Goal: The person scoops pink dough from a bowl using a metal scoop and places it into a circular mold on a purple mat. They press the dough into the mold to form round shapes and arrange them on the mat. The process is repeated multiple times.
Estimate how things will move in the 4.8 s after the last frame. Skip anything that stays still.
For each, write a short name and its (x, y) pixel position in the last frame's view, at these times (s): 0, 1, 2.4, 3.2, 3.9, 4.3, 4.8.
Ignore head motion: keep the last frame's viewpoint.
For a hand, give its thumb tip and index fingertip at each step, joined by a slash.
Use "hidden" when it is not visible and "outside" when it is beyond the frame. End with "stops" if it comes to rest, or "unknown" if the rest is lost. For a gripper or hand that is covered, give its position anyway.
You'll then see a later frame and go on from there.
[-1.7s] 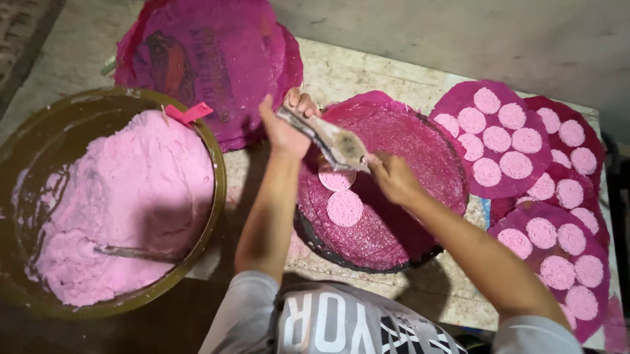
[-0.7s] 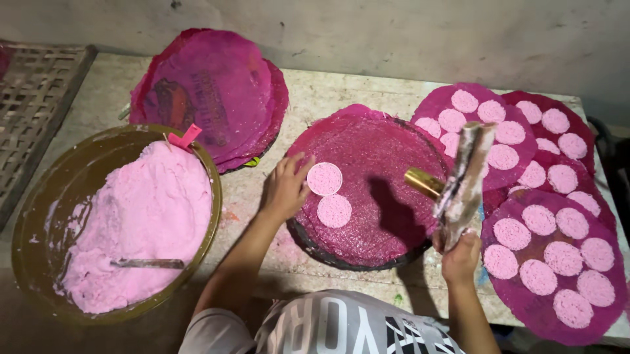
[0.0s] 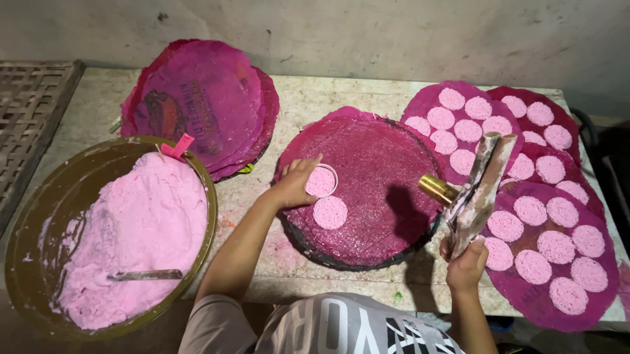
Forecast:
wooden dough press with brass nozzle: (474, 197) (329, 337) outside (29, 253) outside (14, 226) (72, 259)
white ring mold: (320, 181) (333, 158) stops
long metal dough spatula: (146, 275) (146, 275) (126, 231) (45, 249) (122, 257) (108, 249) (125, 240)
left hand: (316, 203)/(320, 155) (295, 327)/(307, 316) outside (48, 267)/(20, 238) (9, 239)/outside (34, 232)/outside (82, 265)/(79, 237)
right hand: (484, 239)/(452, 232) outside/(369, 318) (142, 229)/(145, 222) (59, 255)/(43, 242) (149, 264)/(128, 248) (132, 262)/(112, 248) (90, 274)/(70, 261)

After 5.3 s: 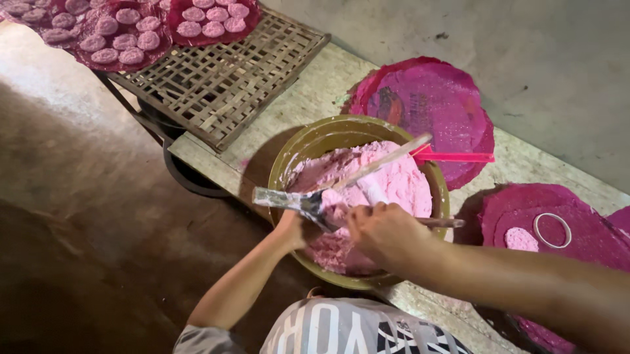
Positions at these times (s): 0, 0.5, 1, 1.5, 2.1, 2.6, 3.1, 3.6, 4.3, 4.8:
wooden dough press with brass nozzle: (323, 202) (315, 185) (308, 190) (294, 171) (300, 161) (269, 141) (506, 279) (610, 344) outside outside
long metal dough spatula: (404, 221) (403, 196) (418, 188) (343, 170) (336, 196) (371, 185) (347, 200) (322, 215) stops
round purple mat on dark turntable: (561, 258) (561, 258) (561, 258) (561, 258) (561, 258) (561, 258) (561, 258) (561, 258) (545, 264) (561, 252)
left hand: (331, 208)/(333, 188) (322, 204)/(318, 165) (316, 202)/(317, 182) (310, 175)/(293, 148) (312, 172)/(303, 148) (294, 165)/(290, 152) (475, 301)/(475, 272) outside (505, 197)/(501, 197) (515, 277)/(481, 239)
right hand: (368, 224)/(358, 205) (376, 208)/(364, 194) (405, 205)/(390, 192) (375, 202)/(364, 187) (364, 223)/(354, 201) (387, 217)/(380, 219) (628, 273)/(591, 212) outside outside outside

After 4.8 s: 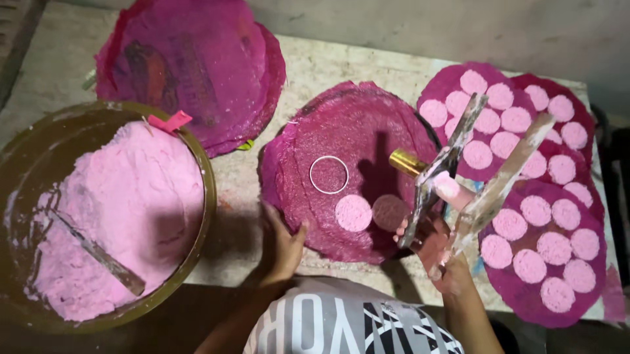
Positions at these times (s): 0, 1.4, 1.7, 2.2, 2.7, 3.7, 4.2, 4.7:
wooden dough press with brass nozzle: (455, 192) (360, 160) (337, 149) (340, 143) (337, 155) (384, 152) (430, 171) (417, 166)
white ring mold: (329, 174) (329, 174) (329, 174) (329, 174) (329, 174) (326, 176) (330, 173) (321, 145)
round purple mat on dark turntable: (352, 172) (346, 158) stops
left hand: (307, 221)/(267, 199) (284, 111)/(299, 99) (262, 105)/(279, 100) (274, 96)/(291, 97) (271, 105)/(289, 105) (326, 202)/(324, 146) (328, 199)/(328, 145) (325, 160)/(318, 119)
right hand: (445, 253)/(418, 212) (401, 171)/(398, 195) (369, 164)/(375, 188) (366, 158)/(379, 152) (371, 165)/(379, 198) (409, 201)/(382, 173) (443, 221)/(412, 201) (434, 209)/(405, 192)

